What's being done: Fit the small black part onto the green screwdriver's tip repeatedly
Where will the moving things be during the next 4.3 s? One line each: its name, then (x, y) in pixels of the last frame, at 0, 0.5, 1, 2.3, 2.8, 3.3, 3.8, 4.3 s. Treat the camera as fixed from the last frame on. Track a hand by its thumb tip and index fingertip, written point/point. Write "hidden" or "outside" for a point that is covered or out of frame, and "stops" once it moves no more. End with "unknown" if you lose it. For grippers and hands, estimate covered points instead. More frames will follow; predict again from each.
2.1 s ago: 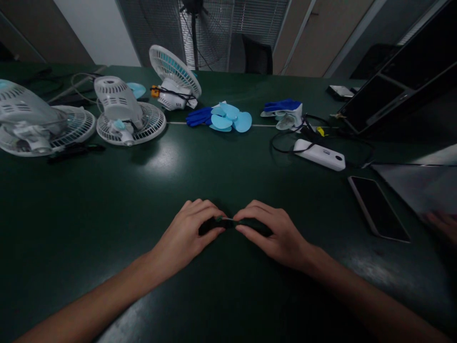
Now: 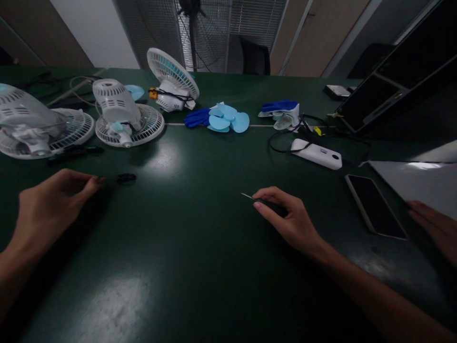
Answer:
tiny green insert: hidden hidden hidden hidden hidden (99, 178) (118, 178) (126, 174)
left hand: (101, 187)/(95, 179) (106, 183)/(105, 173) (106, 190)/(107, 186) unknown

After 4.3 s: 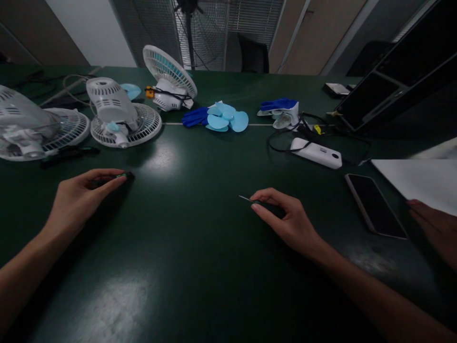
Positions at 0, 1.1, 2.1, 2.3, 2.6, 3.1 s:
green screwdriver: (265, 205) (264, 206) (265, 207) (265, 207) (261, 217) (262, 226)
small black plastic part: (125, 177) (127, 176) (127, 174) (141, 178) (211, 218) (221, 225)
tiny green insert: (122, 175) hidden hidden (141, 176) (215, 216) (228, 223)
left hand: (126, 181)/(120, 173) (128, 174)/(120, 171) (126, 179)/(123, 171) (142, 183)/(139, 174) (214, 220)/(219, 213) (229, 228)/(234, 223)
right hand: (256, 209)/(251, 200) (256, 209)/(251, 201) (256, 210)/(252, 202) (256, 211)/(251, 202) (255, 223)/(248, 214) (256, 232)/(248, 227)

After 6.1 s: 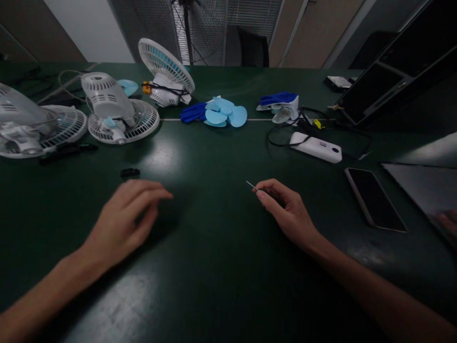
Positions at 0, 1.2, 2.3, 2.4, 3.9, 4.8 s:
left hand: (158, 210)/(171, 200) (103, 190)/(105, 184) (128, 171)/(121, 161) (131, 172)/(126, 161) (133, 175)/(129, 166) (122, 176)/(122, 168)

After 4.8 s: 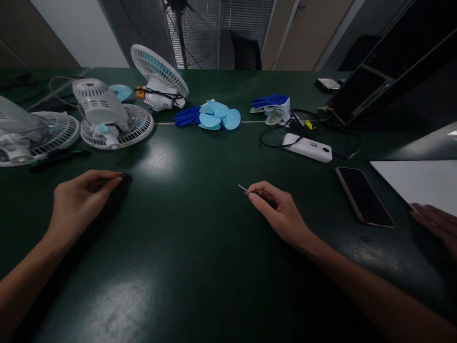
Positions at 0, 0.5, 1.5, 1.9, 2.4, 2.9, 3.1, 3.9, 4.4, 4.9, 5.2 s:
green screwdriver: (260, 196) (260, 196) (257, 222) (257, 214) (263, 201) stops
small black plastic part: (125, 177) (145, 186) (216, 224) (218, 225) (212, 191) (152, 191) (116, 185) (114, 185) (117, 185) stops
tiny green insert: hidden (143, 184) (228, 220) (213, 194) (212, 168) hidden hidden hidden hidden hidden hidden
left hand: (116, 181)/(116, 173) (142, 189)/(140, 181) (223, 229)/(226, 223) (223, 229)/(226, 223) (213, 198)/(217, 190) (148, 199)/(157, 184) (111, 198)/(117, 181) (99, 188)/(98, 180) (109, 187)/(106, 176) (111, 189)/(113, 179) (112, 188)/(111, 181)
right hand: (253, 196)/(248, 197) (253, 196)/(248, 196) (250, 228)/(242, 224) (250, 220)/(241, 214) (254, 202)/(248, 199) stops

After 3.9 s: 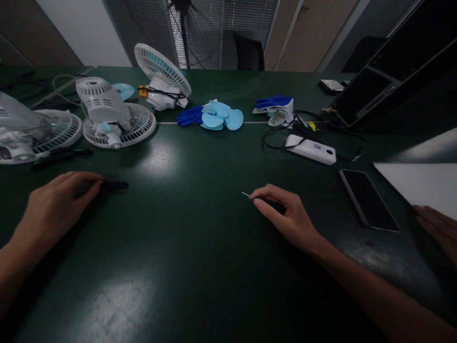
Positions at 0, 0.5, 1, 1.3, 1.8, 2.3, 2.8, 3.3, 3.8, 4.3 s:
small black plastic part: (116, 185) (118, 184) (118, 184) (119, 183) (120, 184) (119, 183) (127, 181) (104, 174) (96, 173) (163, 199)
tiny green insert: hidden hidden hidden hidden (118, 183) (116, 182) hidden hidden hidden (163, 198)
left hand: (100, 187)/(100, 179) (110, 186)/(108, 175) (113, 188)/(114, 179) (113, 188)/(112, 180) (114, 187)/(112, 181) (114, 187)/(112, 182) (130, 188)/(129, 176) (108, 183)/(111, 171) (93, 181)/(88, 171) (167, 204)/(165, 194)

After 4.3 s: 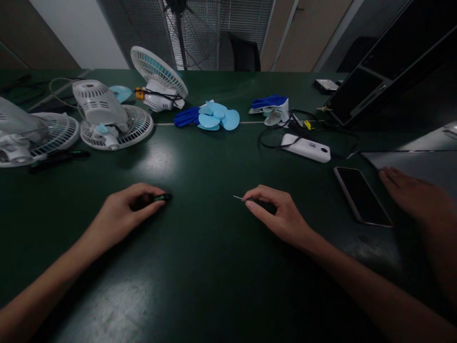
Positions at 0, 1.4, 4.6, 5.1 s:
green screwdriver: (258, 204) (247, 222) (258, 204) (257, 204)
small black plastic part: (160, 198) (211, 224) (118, 186) (120, 185)
tiny green insert: (160, 197) (216, 224) hidden (115, 184)
left hand: (164, 203)/(163, 194) (222, 229)/(225, 223) unknown
right hand: (249, 204)/(244, 202) (242, 228)/(231, 221) (251, 207)/(242, 203) (250, 207)/(242, 203)

